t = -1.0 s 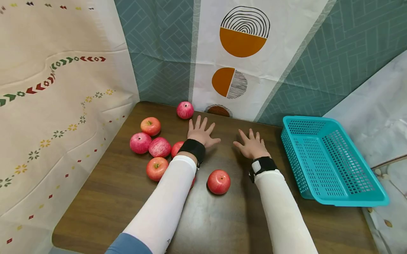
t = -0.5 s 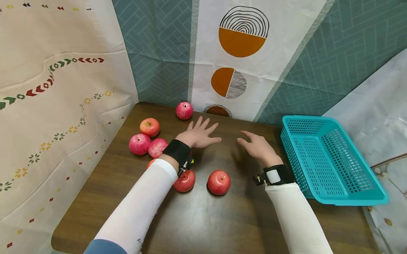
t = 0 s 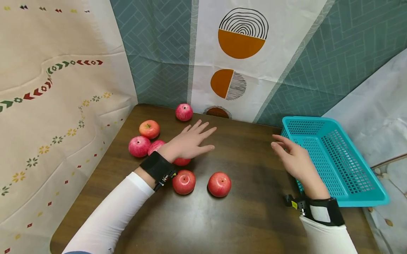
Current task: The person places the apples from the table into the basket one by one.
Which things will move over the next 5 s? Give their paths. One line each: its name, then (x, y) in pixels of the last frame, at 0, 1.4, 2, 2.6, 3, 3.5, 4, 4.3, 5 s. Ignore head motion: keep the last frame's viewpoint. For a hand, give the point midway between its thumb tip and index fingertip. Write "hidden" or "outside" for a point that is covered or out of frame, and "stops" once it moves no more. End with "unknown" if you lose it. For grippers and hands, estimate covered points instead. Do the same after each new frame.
teal plastic basket: (328, 163) (328, 162) (325, 162) (321, 160) (313, 160) (307, 160) (296, 160) (289, 159) (267, 152)
left hand: (213, 138) (185, 138) (179, 140) (178, 140) (182, 141) (186, 149) (184, 151) (185, 151) (195, 151)
right hand: (272, 139) (362, 204) (360, 194) (354, 191) (347, 186) (343, 183) (336, 178) (332, 173) (314, 158)

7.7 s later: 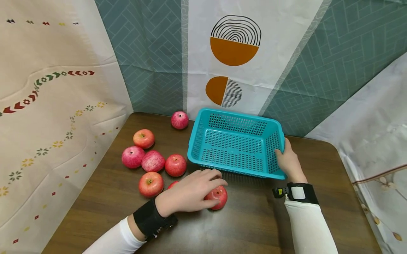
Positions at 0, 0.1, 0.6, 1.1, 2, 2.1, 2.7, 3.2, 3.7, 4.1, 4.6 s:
red apple: (216, 197) (216, 197) (216, 197) (216, 197) (217, 198) (217, 198) (217, 199) (219, 199) (225, 193) (225, 164) (221, 138)
left hand: (221, 194) (223, 197) (225, 202) (223, 202) (223, 203) (223, 203) (220, 206) (222, 205) (229, 200) (231, 170) (224, 144)

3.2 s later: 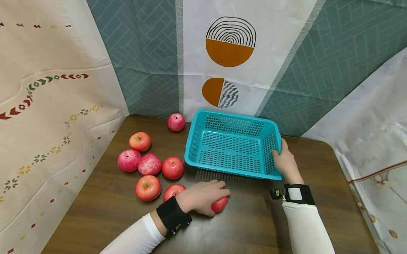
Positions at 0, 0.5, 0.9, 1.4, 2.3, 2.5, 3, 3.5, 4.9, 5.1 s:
red apple: (218, 201) (223, 195) (222, 165) (218, 139) hidden hidden hidden (214, 134) (213, 134) (210, 134)
left hand: (220, 207) (227, 202) (228, 172) (221, 145) (215, 132) (214, 134) (213, 131) (213, 133) (214, 129) (214, 129)

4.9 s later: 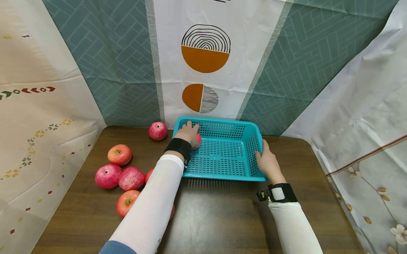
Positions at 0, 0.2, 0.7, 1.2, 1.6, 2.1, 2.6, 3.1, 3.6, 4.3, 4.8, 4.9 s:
red apple: (172, 211) (172, 211) (172, 211) (172, 211) (172, 211) (172, 211) (172, 211) (172, 211) (159, 216) stops
left hand: (197, 135) (197, 135) (201, 134) (205, 136) (204, 152) (191, 187) (178, 206) (175, 213) (174, 214) (171, 216) stops

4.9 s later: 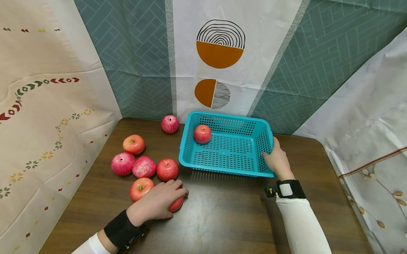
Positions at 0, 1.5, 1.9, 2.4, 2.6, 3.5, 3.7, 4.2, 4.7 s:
red apple: (173, 200) (178, 202) (185, 198) (187, 191) (188, 185) (201, 156) (202, 152) stops
left hand: (178, 207) (184, 207) (190, 204) (194, 194) (196, 187) (209, 162) (210, 157) stops

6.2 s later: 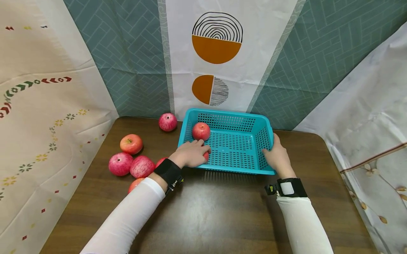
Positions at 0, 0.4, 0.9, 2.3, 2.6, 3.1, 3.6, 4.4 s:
left hand: (207, 157) (207, 156) (208, 154) (194, 152) (179, 155) (156, 178) (149, 189) (149, 196)

